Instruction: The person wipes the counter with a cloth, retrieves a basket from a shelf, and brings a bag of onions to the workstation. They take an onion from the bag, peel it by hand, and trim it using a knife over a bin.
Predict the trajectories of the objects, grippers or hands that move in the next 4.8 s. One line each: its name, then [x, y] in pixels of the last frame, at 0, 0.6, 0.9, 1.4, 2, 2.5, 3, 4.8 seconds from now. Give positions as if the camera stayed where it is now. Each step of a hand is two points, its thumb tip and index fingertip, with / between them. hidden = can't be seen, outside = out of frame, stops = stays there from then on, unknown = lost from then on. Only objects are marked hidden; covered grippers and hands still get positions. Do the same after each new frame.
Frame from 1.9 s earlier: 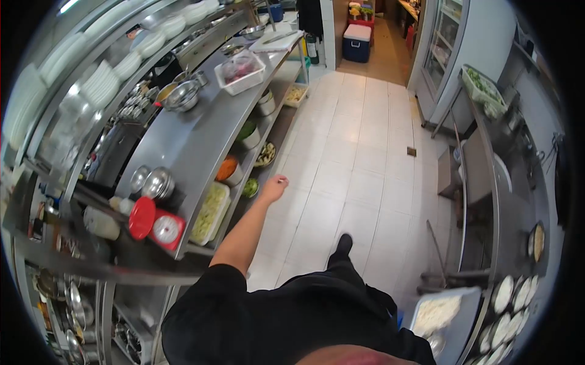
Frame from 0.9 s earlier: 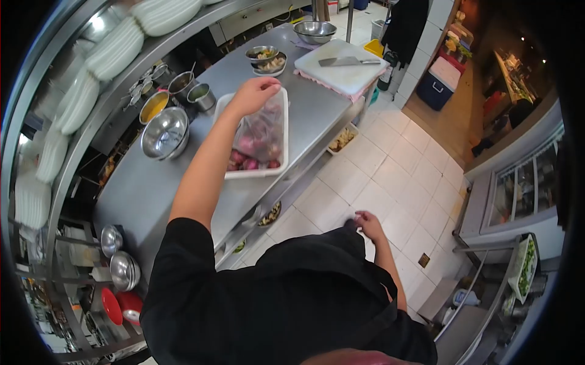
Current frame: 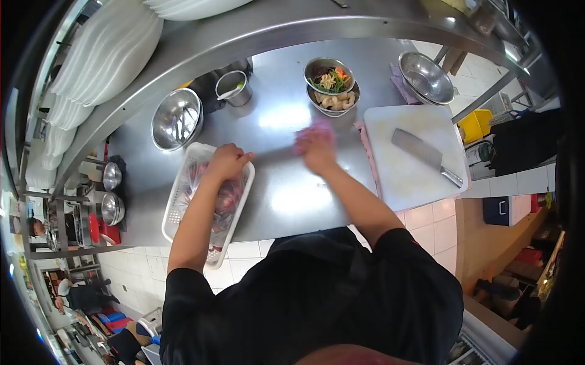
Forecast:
large white basket with bagged onions: [209, 204] [220, 196] [220, 196] [220, 196] [220, 196] [220, 196] [220, 196] hidden
purple cloth: [313, 137] [297, 130] [281, 87] [301, 67] [323, 46] [289, 88] [356, 210] hidden
left hand: [255, 155]/[243, 158] [310, 138]/[308, 122] [280, 73]/[276, 63] [322, 53]/[325, 54] [322, 48]/[326, 46] [292, 77]/[295, 73] [356, 206]/[360, 206] outside
right hand: [303, 149]/[300, 138] [393, 176]/[394, 167] [400, 187]/[403, 178] [401, 189]/[404, 178] [401, 190]/[404, 179] [400, 188]/[403, 179] [396, 189]/[400, 179] [202, 311]/[203, 309]

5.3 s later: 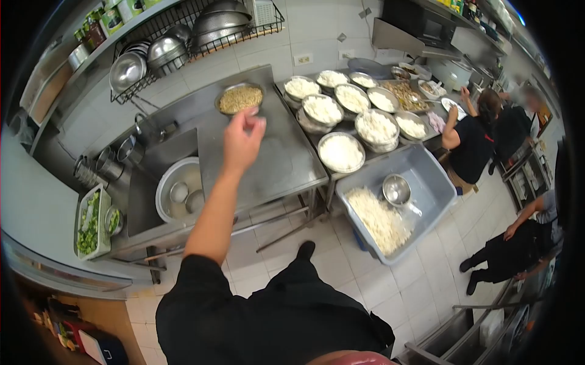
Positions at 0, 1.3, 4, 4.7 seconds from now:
left hand: [263, 118]/[256, 109] [277, 23]/[273, 15] unknown
right hand: [364, 322]/[364, 322] [369, 264]/[369, 264] unknown

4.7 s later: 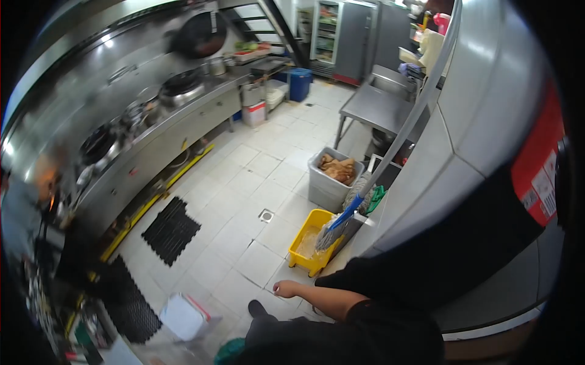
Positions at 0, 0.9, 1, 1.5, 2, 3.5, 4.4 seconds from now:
left hand: [239, 360]/[238, 363] [214, 202]/[213, 203] [221, 188]/[221, 189] [239, 145]/[240, 146] [289, 117]/[290, 119] [316, 106]/[316, 108] [349, 93]/[352, 97]
right hand: [275, 294]/[275, 290] [345, 124]/[348, 123] [376, 81]/[386, 81] [456, 52]/[461, 56] [463, 60]/[471, 60] [441, 49]/[454, 49] [445, 51]/[449, 50]

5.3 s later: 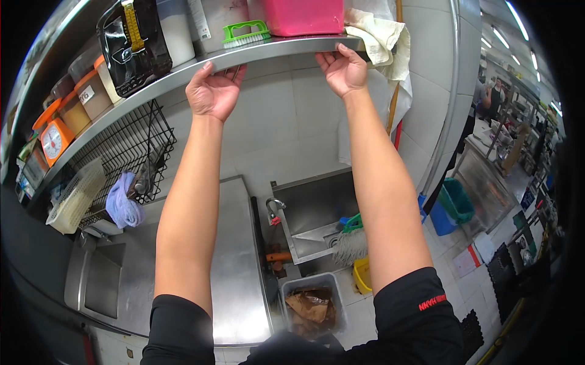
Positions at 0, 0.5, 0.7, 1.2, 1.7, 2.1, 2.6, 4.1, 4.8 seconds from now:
small black-handled knife: hidden hidden hidden hidden hidden hidden hidden [283, 66] [248, 298]
left hand: [207, 61]/[214, 51] [218, 57]/[220, 54] [218, 59]/[218, 55] [216, 58]/[219, 55] [215, 58]/[218, 55] [215, 58]/[220, 55] [212, 56]/[229, 50] [256, 82]/[255, 72] [238, 304]/[241, 304]
right hand: [341, 43]/[336, 40] [341, 43]/[336, 41] [342, 43]/[337, 42] [341, 43]/[335, 41] [341, 44]/[336, 43] [341, 44]/[336, 42] [340, 44]/[334, 42] [341, 41]/[334, 43] [255, 298]/[241, 281]

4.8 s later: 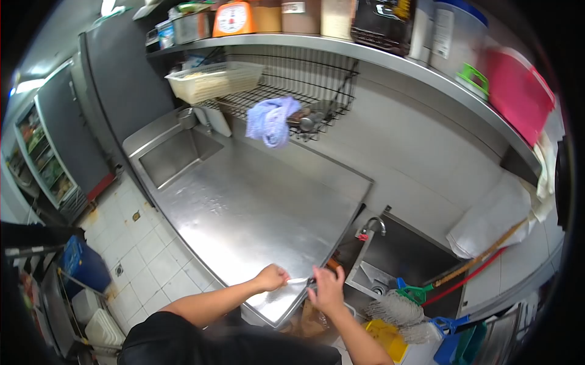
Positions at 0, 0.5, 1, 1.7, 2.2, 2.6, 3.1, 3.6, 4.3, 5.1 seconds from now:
small black-handled knife: [302, 281] [198, 273] [156, 271] [127, 268] [113, 280] [112, 292] [129, 265] [114, 299] outside outside
small white plastic basket: hidden hidden hidden [98, 329] [98, 329] [104, 329] [109, 317] [100, 323] outside outside
left hand: [287, 278]/[288, 279] [150, 282]/[146, 281] outside [124, 330]/[126, 332] [113, 333]/[116, 336] [110, 333]/[113, 338] [121, 329]/[123, 331] [119, 329]/[121, 335] outside outside
right hand: [308, 287]/[314, 266] [202, 273]/[199, 270] [204, 288]/[208, 285] [129, 269]/[130, 266] [113, 282]/[113, 279] [111, 292]/[113, 290] [130, 267]/[132, 264] [115, 297]/[116, 297] outside outside

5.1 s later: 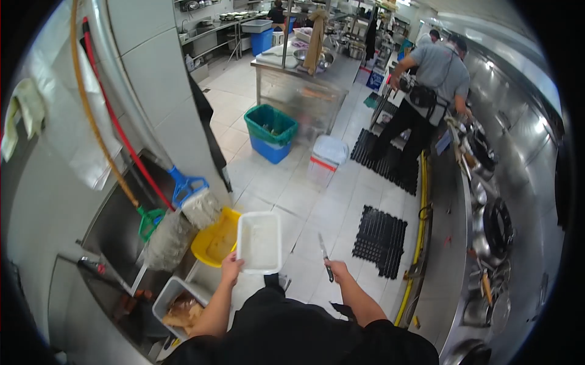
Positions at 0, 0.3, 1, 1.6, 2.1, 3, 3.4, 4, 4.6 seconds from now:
small black-handled knife: [325, 256] [360, 215] [291, 118] [239, 88] [232, 66] [295, 30] [303, 42] [297, 39] [290, 36]
small white plastic basket: [259, 243] [252, 205] [235, 132] [197, 117] [178, 116] [269, 37] [293, 40] [317, 43] [318, 47]
left hand: [243, 261]/[242, 250] [234, 218]/[235, 211] [226, 148]/[224, 144] [193, 127]/[190, 127] [179, 119]/[177, 122] [260, 42]/[262, 42] [284, 42]/[287, 42] [310, 45]/[313, 45] [300, 48]/[306, 47]
right hand: [321, 262]/[323, 265] [352, 217]/[353, 219] [290, 120]/[293, 123] [240, 90]/[243, 93] [231, 66]/[232, 69] [291, 31]/[294, 32] [302, 42]/[305, 43] [294, 33]/[292, 36] [294, 34]/[293, 37]

